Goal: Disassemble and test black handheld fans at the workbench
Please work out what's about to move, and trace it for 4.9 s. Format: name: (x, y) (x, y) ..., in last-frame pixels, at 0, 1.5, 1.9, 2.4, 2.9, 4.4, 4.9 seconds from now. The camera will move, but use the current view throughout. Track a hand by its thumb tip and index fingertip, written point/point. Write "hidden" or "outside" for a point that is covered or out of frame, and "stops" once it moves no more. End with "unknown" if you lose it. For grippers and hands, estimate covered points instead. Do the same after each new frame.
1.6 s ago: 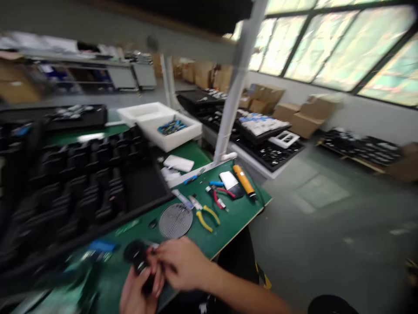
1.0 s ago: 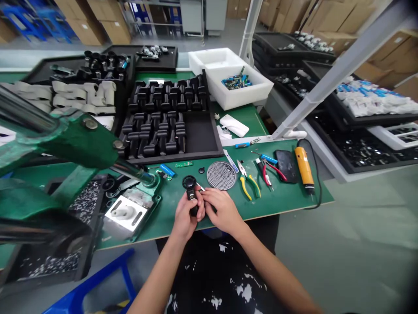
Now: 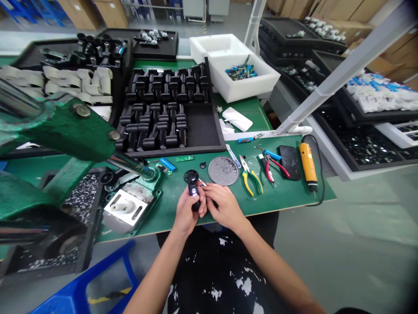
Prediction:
black handheld fan: (193, 189) (195, 190) (190, 195) (180, 211) (193, 211) (192, 197) (191, 164)
metal tweezers: (204, 185) (209, 192) (208, 189) (213, 225) (218, 222) (202, 207) (208, 189)
left hand: (200, 194)/(202, 184) (204, 196)/(203, 185) (195, 197)/(193, 192) (174, 203)/(188, 194) (191, 212)/(187, 190) (196, 196)/(191, 183) (193, 168)/(192, 150)
right hand: (209, 199)/(200, 195) (215, 193)/(205, 189) (212, 192)/(206, 185) (216, 228)/(204, 225) (218, 223)/(217, 234) (201, 206)/(202, 219) (210, 192)/(205, 184)

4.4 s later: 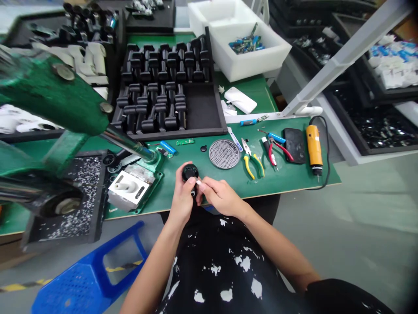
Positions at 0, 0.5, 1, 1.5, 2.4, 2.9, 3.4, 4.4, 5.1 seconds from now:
black handheld fan: (191, 178) (190, 146) (180, 168) (228, 165) (239, 210) (237, 211) (229, 207) stops
metal tweezers: (199, 183) (206, 169) stops
orange electric screwdriver: (315, 148) (315, 148) (318, 136) (345, 147) outside (399, 268) (327, 135) (312, 146) (312, 146)
left hand: (195, 176)/(191, 164) (192, 150)/(191, 132) (188, 176)/(173, 162) (235, 168)/(228, 163) (249, 206)/(250, 207) (249, 211)/(245, 208) (237, 206)/(235, 206) (239, 205)/(235, 202) (234, 205)/(231, 203)
right hand: (200, 185)/(201, 198) (210, 174)/(205, 167) (310, 141)/(307, 135) (351, 147)/(338, 146) unknown

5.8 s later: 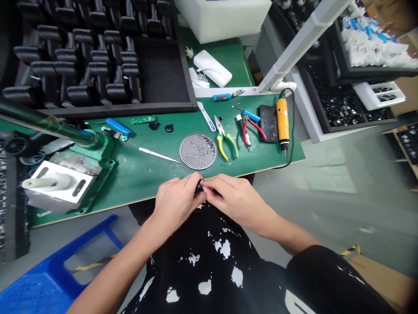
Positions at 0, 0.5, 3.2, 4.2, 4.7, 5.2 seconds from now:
black handheld fan: (199, 187) (203, 191) (187, 191) (212, 203) (214, 196) (210, 192)
orange electric screwdriver: (283, 122) (283, 122) (318, 109) hidden hidden hidden
left hand: (202, 187)/(198, 186) (208, 189)/(200, 192) (200, 186)/(196, 187) (220, 199)/(220, 198) (224, 193)/(219, 193) (218, 188)/(216, 190)
right hand: (208, 189)/(204, 190) (212, 191)/(212, 191) (315, 109)/(301, 119) unknown

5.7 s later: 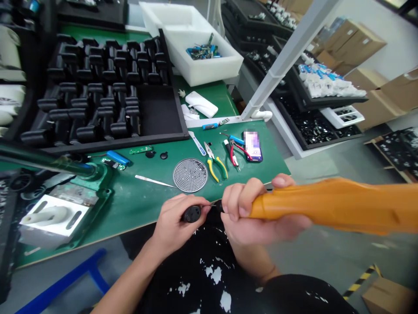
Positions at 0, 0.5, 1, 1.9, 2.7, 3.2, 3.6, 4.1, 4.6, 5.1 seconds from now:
black handheld fan: (191, 215) (173, 189) (172, 182) (158, 190) (157, 197) stops
orange electric screwdriver: (313, 206) (285, 138) (265, 139) (265, 144) stops
white and blue utility knife: (197, 144) (197, 144) (197, 144) (201, 133) (186, 192) (184, 191) (185, 177) (191, 190) (187, 190) (177, 193)
left hand: (206, 208)/(207, 206) (185, 184)/(184, 177) (177, 182)/(175, 177) (161, 192)/(161, 185) (157, 199)/(161, 189) (156, 199)/(159, 182) (157, 200)/(157, 183) (158, 200)/(159, 184) (159, 200)/(159, 183) (158, 202)/(156, 179)
right hand: (308, 224)/(284, 190) (277, 142)/(280, 138) (267, 145)/(269, 139) (198, 131)/(202, 132) (185, 194)/(185, 190) (182, 193)/(183, 192) (183, 181)/(183, 177) (189, 192)/(197, 191) (186, 191)/(197, 189) (178, 193)/(187, 192)

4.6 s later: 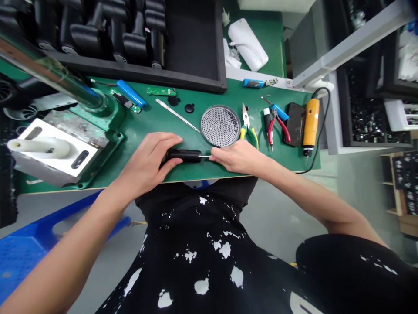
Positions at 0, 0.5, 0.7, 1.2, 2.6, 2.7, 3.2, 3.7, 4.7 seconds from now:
black handheld fan: (181, 156) (179, 157) (171, 156) (172, 158) (181, 155) (182, 155) (182, 156) (182, 157) (179, 159)
white and blue utility knife: (212, 157) (203, 158) (180, 155) (187, 157) (214, 160) (213, 159) (211, 157) (208, 156) (191, 156)
left hand: (179, 160)/(183, 141) (179, 162)/(182, 133) (178, 162)/(176, 128) (179, 163)/(167, 122) (180, 145)/(176, 152) (181, 144)/(181, 146) (180, 152)/(186, 150) (172, 146)/(182, 139) (173, 149)/(176, 129)
right hand: (211, 158)/(220, 159) (204, 158)/(212, 159) (192, 154)/(196, 157) (191, 158)/(203, 156) (217, 163)/(216, 162) (214, 161)/(213, 159) (213, 159)/(212, 157) (210, 158)/(213, 156) (192, 156)/(203, 157)

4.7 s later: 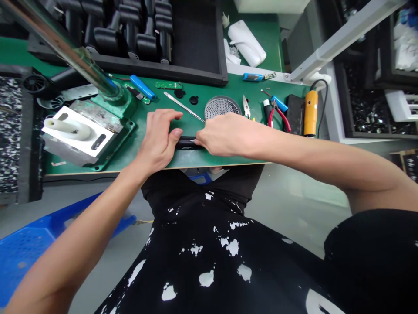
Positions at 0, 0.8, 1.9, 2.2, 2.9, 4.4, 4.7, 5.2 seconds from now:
black handheld fan: (185, 142) (182, 143) (198, 148) (189, 144) stops
white and blue utility knife: (197, 140) hidden (238, 98) (218, 124) (215, 142) (213, 145) (225, 143) (218, 146)
left hand: (181, 130)/(183, 115) (174, 130)/(178, 111) (202, 148)/(200, 145) (198, 146)/(195, 141) (187, 147)/(191, 135) (191, 148)/(186, 131) (189, 147)/(185, 132) (189, 147)/(183, 134)
right hand: (197, 140)/(207, 143) (187, 141)/(200, 144) (235, 107)/(231, 104) (222, 127)/(213, 129) (215, 143)/(217, 146) (214, 146)/(219, 146) (227, 145)/(226, 143) (222, 146)/(225, 149)

